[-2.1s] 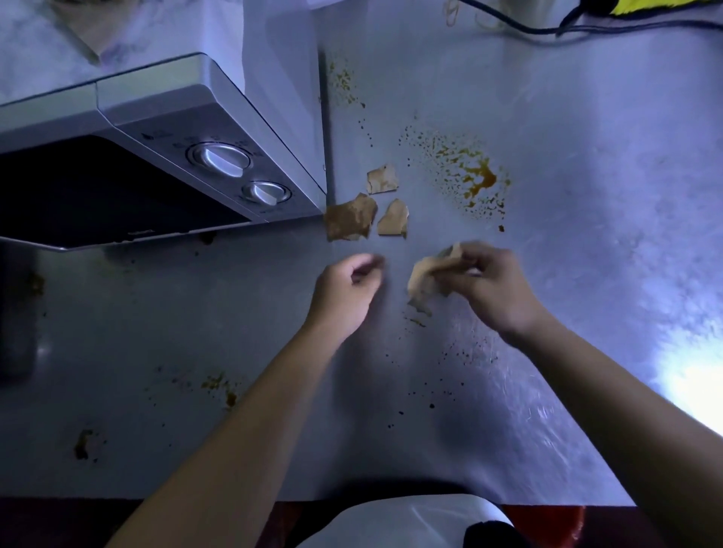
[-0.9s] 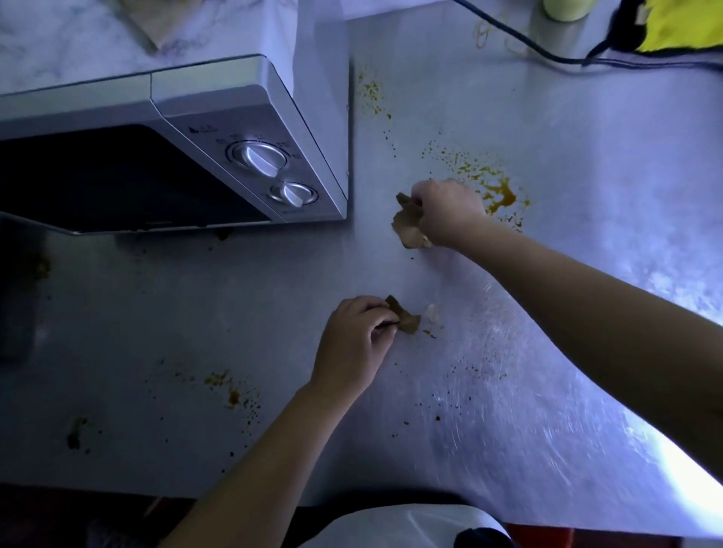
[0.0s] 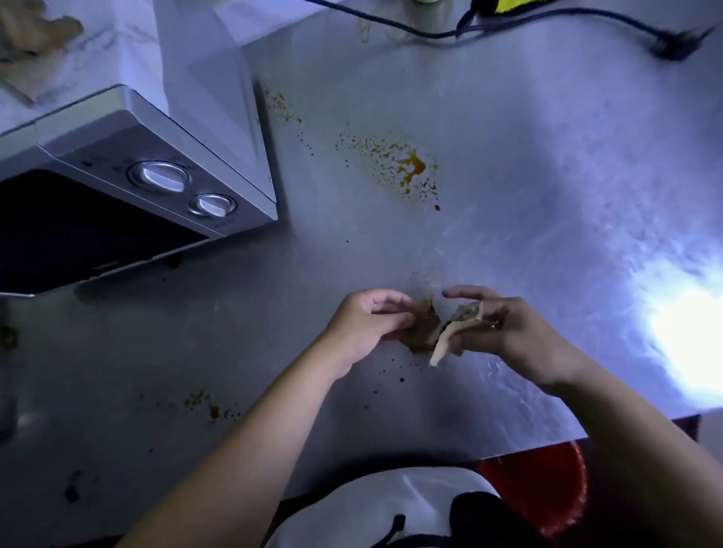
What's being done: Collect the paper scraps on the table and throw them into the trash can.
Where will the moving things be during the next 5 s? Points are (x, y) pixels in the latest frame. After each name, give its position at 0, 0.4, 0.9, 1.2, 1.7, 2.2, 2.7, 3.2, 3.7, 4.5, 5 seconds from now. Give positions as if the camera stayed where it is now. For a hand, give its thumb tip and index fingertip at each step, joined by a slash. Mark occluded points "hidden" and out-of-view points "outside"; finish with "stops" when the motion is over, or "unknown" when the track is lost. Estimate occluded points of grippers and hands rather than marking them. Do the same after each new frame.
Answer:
bunch of brown paper scraps: (454, 331) (491, 335) (496, 332) (454, 301) (357, 237) (238, 42) (240, 52) (267, 84) outside (226, 28) (300, 165)
small pale paper scrap: (407, 304) (407, 304) (421, 295) (431, 289) hidden hidden hidden hidden hidden hidden hidden
crumpled brown paper scraps: (32, 45) (32, 45) (32, 45) (32, 45) (32, 45) (32, 45) (32, 45) (48, 79) hidden hidden hidden
left hand: (411, 319)/(414, 309) (405, 320)/(407, 308) (407, 317)/(409, 322) (396, 329)/(391, 333) (161, 315)/(134, 320) outside outside outside outside outside outside
right hand: (453, 345)/(455, 344) (491, 346)/(497, 320) (491, 346)/(498, 330) (412, 332)/(411, 317) (134, 318)/(140, 302) outside (28, 72)/outside (38, 90)/outside outside (19, 4)/outside outside

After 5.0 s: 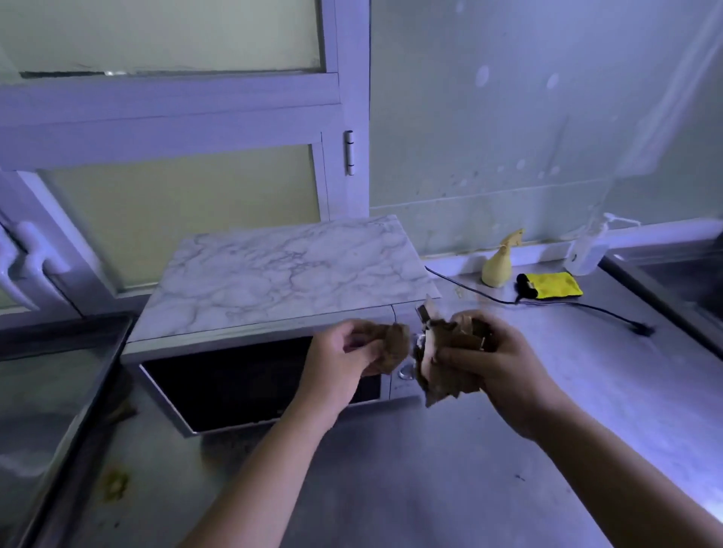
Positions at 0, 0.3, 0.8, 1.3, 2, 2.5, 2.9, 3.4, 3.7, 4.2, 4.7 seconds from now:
bunch of brown paper scraps: (447, 357) (510, 447) outside outside outside stops
left hand: (382, 346)/(384, 336) (509, 460)/(523, 451) outside outside outside outside outside outside outside outside outside
right hand: (436, 365)/(448, 342) (537, 473)/(553, 455) outside outside outside outside outside outside outside outside (145, 542)/(138, 542)

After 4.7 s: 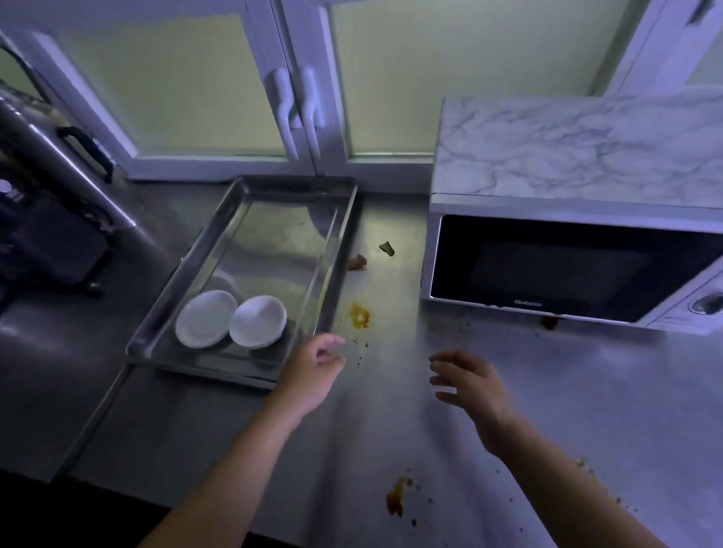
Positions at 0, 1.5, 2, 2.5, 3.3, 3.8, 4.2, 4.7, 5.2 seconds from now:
small brown paper scrap: (357, 263) hidden hidden hidden (387, 394) outside outside outside outside
left hand: (340, 359)/(349, 344) (388, 251)/(385, 249) (365, 254)/(385, 244) (387, 240)/(381, 246) (400, 407)/(400, 401) outside outside outside outside
right hand: (435, 366)/(429, 363) (415, 398)/(428, 361) (424, 399)/(428, 361) (426, 402)/(428, 362) (400, 433)/(416, 396) outside outside outside outside

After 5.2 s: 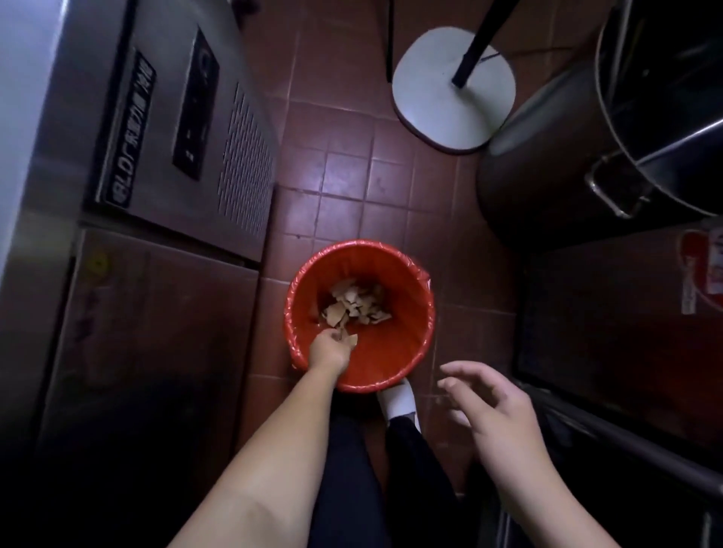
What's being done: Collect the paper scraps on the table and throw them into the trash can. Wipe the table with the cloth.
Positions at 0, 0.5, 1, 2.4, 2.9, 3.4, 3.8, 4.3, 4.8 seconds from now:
left hand: (351, 343)/(345, 340) (351, 407)/(339, 382) unknown
right hand: (445, 385)/(437, 376) (486, 394)/(471, 388) outside outside outside unknown

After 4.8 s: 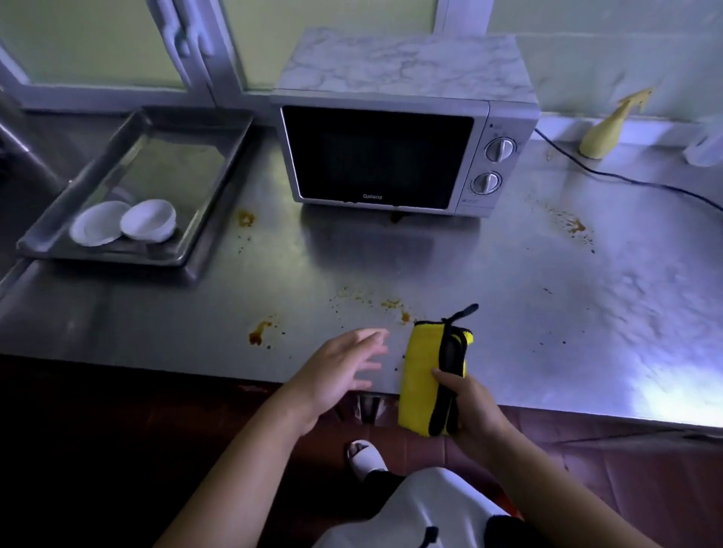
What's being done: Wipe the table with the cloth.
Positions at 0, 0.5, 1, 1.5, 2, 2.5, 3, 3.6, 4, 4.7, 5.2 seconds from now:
yellow cloth with black trim: (434, 377) (456, 274) (422, 264) (344, 326) (408, 253) (416, 221) (387, 215) (293, 211) (310, 244) (317, 297) (297, 265)
left hand: (379, 331)/(388, 327) (301, 318)/(309, 311) (265, 294)/(270, 285) (240, 298)/(244, 281) stops
right hand: (429, 372)/(420, 369) (466, 316)/(474, 276) (439, 305)/(450, 271) (358, 361)/(381, 339) (402, 258)/(431, 247) (407, 232)/(436, 227) (385, 230)/(408, 216) (308, 235)/(315, 216) (345, 274)/(343, 251) (336, 339)/(334, 312) (315, 301)/(318, 281)

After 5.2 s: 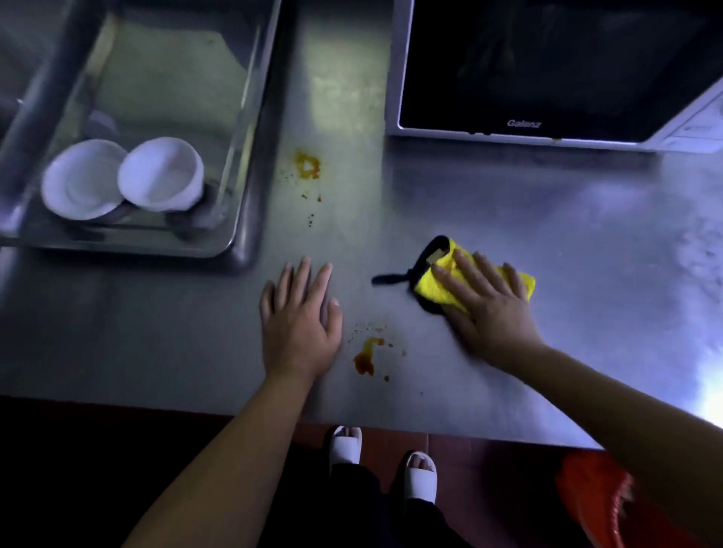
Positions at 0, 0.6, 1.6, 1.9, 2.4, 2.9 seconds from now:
yellow cloth with black trim: (465, 279) (299, 141) (381, 369) (320, 353) (247, 377) (609, 421)
left hand: (329, 302)/(322, 268) (328, 300)/(321, 265) (230, 407)/(254, 367) (159, 412)/(170, 369) (137, 427)/(146, 381) (279, 397)/(304, 358)
right hand: (445, 305)/(438, 269) (287, 167)/(271, 138) (349, 433)/(365, 340) (296, 371)/(305, 317) (282, 419)/(204, 380) (585, 477)/(598, 386)

